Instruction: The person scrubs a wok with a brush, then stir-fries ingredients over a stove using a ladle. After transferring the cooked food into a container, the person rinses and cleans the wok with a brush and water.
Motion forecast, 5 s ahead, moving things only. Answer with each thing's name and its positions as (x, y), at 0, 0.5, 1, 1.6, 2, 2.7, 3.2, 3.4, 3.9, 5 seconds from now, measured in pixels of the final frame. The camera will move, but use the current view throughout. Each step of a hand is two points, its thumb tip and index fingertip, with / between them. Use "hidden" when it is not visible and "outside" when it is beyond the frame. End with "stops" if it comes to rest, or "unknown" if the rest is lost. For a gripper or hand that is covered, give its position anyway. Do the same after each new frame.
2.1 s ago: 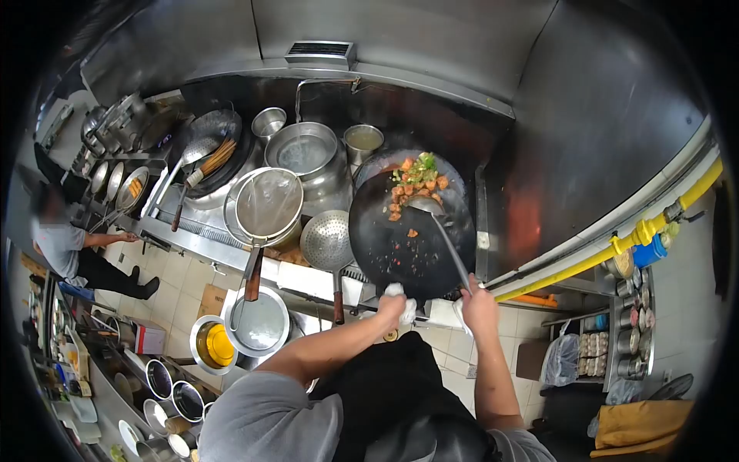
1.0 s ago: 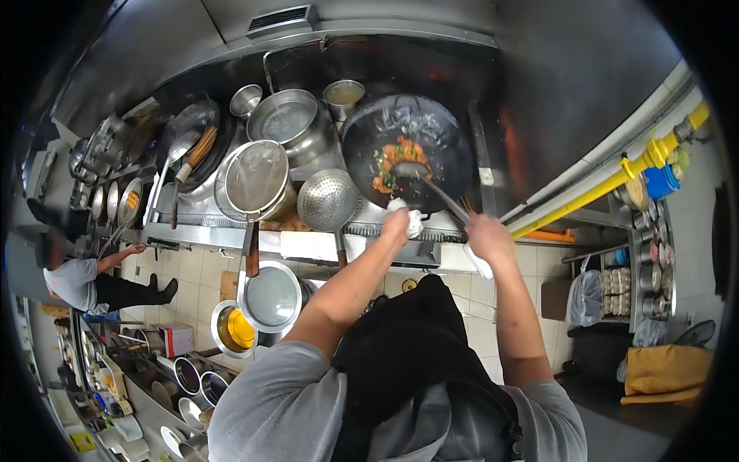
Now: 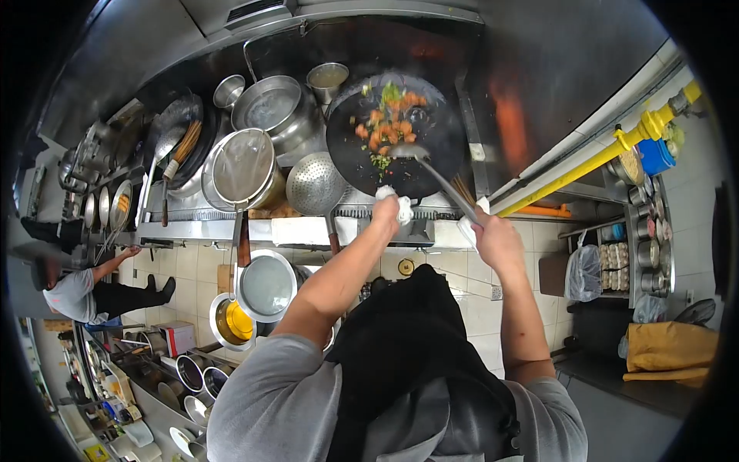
black wok: (396, 141) (395, 161) (402, 131) (433, 178) (427, 308) outside (578, 438) (580, 428) (577, 422) (582, 420)
long steel ladle with wooden grip: (441, 181) (439, 169) (480, 165) (460, 203) (480, 301) outside outside outside outside (568, 447)
crumpled white cloth: (396, 203) (396, 235) (414, 190) (448, 258) (479, 361) (565, 427) (587, 399) (585, 392) (573, 387) (568, 396)
left hand: (397, 195)/(401, 194) (394, 218)/(398, 215) (414, 180)/(418, 177) (446, 249)/(448, 246) (476, 359)/(473, 351) (563, 432)/(558, 434) (586, 403)/(584, 404) (585, 396)/(583, 396) (574, 391)/(573, 392) (570, 400)/(570, 402)
right hand: (478, 229)/(478, 213) (466, 218)/(469, 207) (486, 241)/(488, 228) (494, 218)/(482, 226) (540, 287)/(523, 297) outside outside outside outside (554, 428)/(547, 434)

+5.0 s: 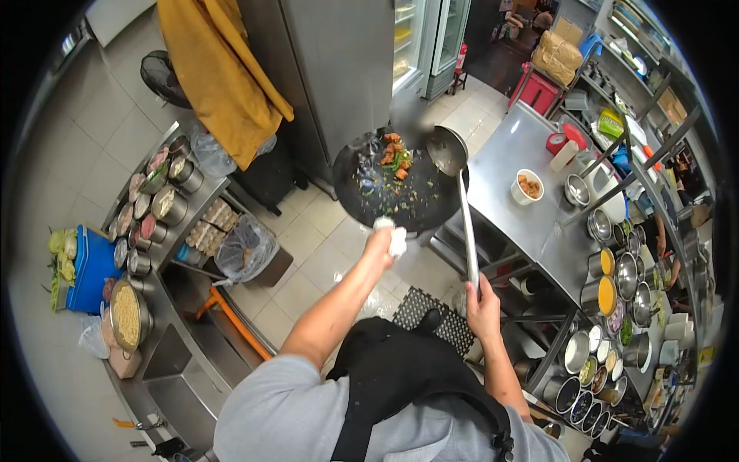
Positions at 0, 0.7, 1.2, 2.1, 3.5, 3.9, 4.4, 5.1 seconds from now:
black wok: (398, 179) (407, 192) (391, 187) (375, 207) (456, 173) (473, 161) (501, 135) (523, 120)
long steel ladle with wooden grip: (465, 210) (407, 225) (422, 205) (380, 241) (558, 212) (562, 212) (557, 176) (548, 164)
crumpled white cloth: (393, 236) (397, 250) (390, 232) (361, 263) (436, 235) (452, 219) (482, 185) (501, 164)
left hand: (394, 227)/(396, 226) (396, 241)/(400, 240) (388, 223)/(390, 224) (362, 254)/(366, 253) (435, 226)/(438, 227) (453, 209)/(455, 210) (484, 179)/(484, 177) (503, 160)/(505, 159)
right hand: (470, 285)/(476, 275) (427, 239)/(421, 247) (447, 239)/(440, 243) (412, 256)/(402, 262) (557, 255)/(560, 250) (558, 253)/(561, 248) (558, 230)/(564, 219) (557, 210)/(562, 194)

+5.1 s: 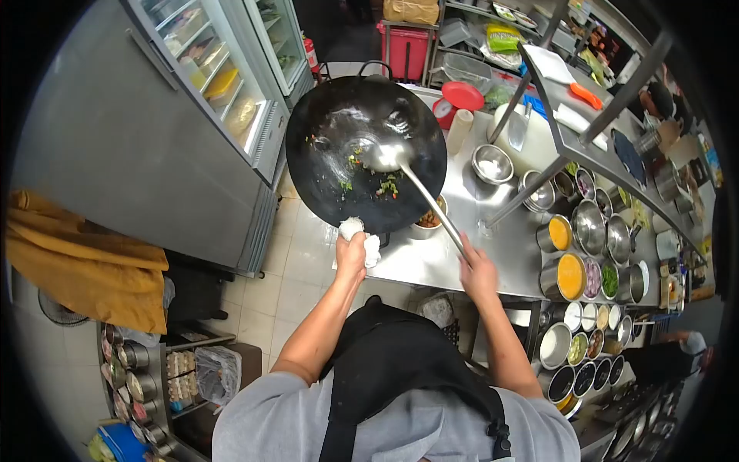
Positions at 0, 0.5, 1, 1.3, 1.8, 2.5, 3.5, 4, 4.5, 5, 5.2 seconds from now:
black wok: (366, 154) (378, 148) (372, 146) (373, 151) (396, 217) outside outside stops
long steel ladle with wooden grip: (427, 199) (454, 242) (474, 259) (468, 239) (444, 306) outside outside outside outside outside outside
crumpled white cloth: (361, 240) (376, 228) (372, 211) (372, 217) (351, 291) outside outside outside outside stops
left hand: (362, 233)/(364, 228) (378, 223)/(376, 216) (372, 206)/(367, 197) (370, 209)/(368, 203) (352, 277)/(356, 281) outside outside outside outside stops
right hand: (461, 258)/(462, 234) (484, 304)/(486, 284) (500, 319)/(505, 300) (492, 301)/(499, 285) (437, 378)/(439, 357) outside outside outside outside outside outside

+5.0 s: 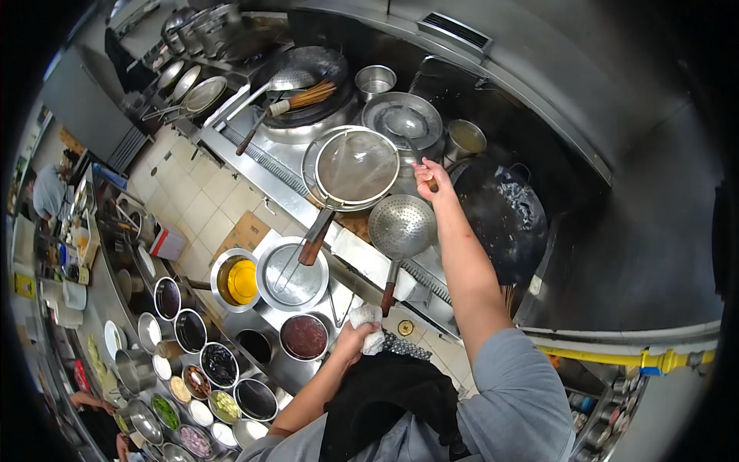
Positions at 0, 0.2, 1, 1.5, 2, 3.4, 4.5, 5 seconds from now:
long steel ladle with wooden grip: (416, 150) (443, 161) (537, 257) (437, 148) (462, 166) (414, 232) (412, 241) (412, 241)
crumpled white cloth: (368, 327) (373, 334) (416, 381) (382, 362) (364, 336) (391, 324) (471, 275) (473, 272)
bamboo wok brush: (508, 300) (508, 300) (508, 300) (508, 300) (508, 300) (508, 300) (482, 209) (484, 178)
left hand: (375, 324)/(374, 314) (378, 330)/(379, 323) (422, 378)/(423, 371) (389, 360)/(386, 350) (365, 336)/(368, 326) (395, 322)/(395, 313) (475, 269)/(472, 275) (475, 270)/(470, 272)
right hand: (423, 157)/(415, 163) (457, 177)/(445, 182) (529, 292)/(534, 291) (443, 178)/(448, 182) (479, 185)/(467, 187) (414, 278)/(426, 263) (494, 231)/(493, 221) (484, 199)/(486, 199)

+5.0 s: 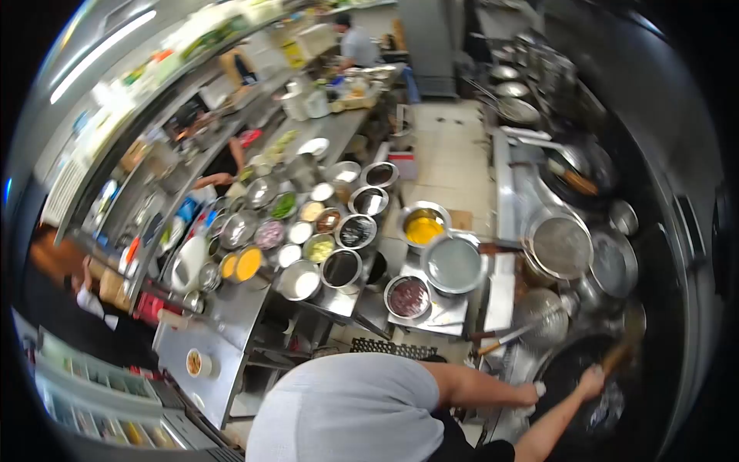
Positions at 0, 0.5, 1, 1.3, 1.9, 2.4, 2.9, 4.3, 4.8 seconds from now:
black wok: (591, 398) (582, 393) (575, 393) (571, 390) (577, 405) (572, 427) (569, 398) (583, 392) (573, 392)
crumpled white cloth: (532, 398) (526, 402) (530, 374) (530, 359) (550, 368) (537, 397) (520, 371) (532, 387) (512, 387)
bamboo wok brush: (612, 358) (590, 426) (572, 453) (561, 457) (565, 447) (562, 447) (520, 436) (592, 443) outside
left hand: (535, 397)/(531, 397) (535, 402)/(530, 404) (539, 374)/(533, 373) (538, 358)/(533, 352) (549, 374)/(552, 356) (528, 403)/(539, 388) (522, 375)/(526, 357) (539, 389)/(535, 389) (521, 386)/(516, 384)
right hand: (597, 365)/(597, 369) (585, 440)/(590, 435) outside outside outside outside outside/(511, 458) (574, 452)/(577, 454) outside

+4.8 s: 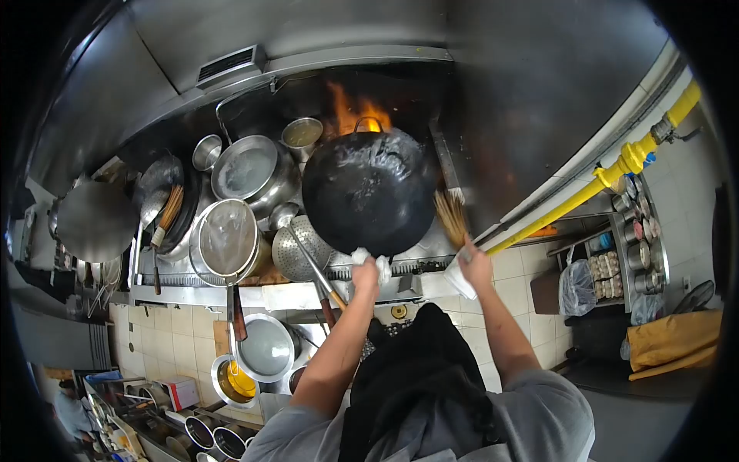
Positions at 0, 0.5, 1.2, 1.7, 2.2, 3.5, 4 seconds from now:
black wok: (369, 193) (379, 230) (378, 186) (373, 178) stops
long steel ladle with wooden grip: (307, 255) (307, 255) (307, 255) (309, 266) (291, 211) (291, 141) (270, 171)
crumpled white cloth: (373, 264) (384, 314) (386, 250) (373, 279) (299, 355) (335, 336) (334, 349)
bamboo wok brush: (455, 224) (449, 251) (442, 243) stops
left hand: (371, 257)/(370, 261) (387, 307)/(388, 305) (384, 243)/(386, 240) (369, 267)/(369, 270) (304, 353)/(299, 345) (343, 336)/(336, 329) (338, 347)/(330, 343)
right hand: (462, 258)/(468, 234) (463, 276)/(467, 254) (457, 317)/(461, 307) (353, 308)/(351, 313) (315, 244)/(320, 248) (294, 145)/(300, 163) (267, 188)/(269, 190)

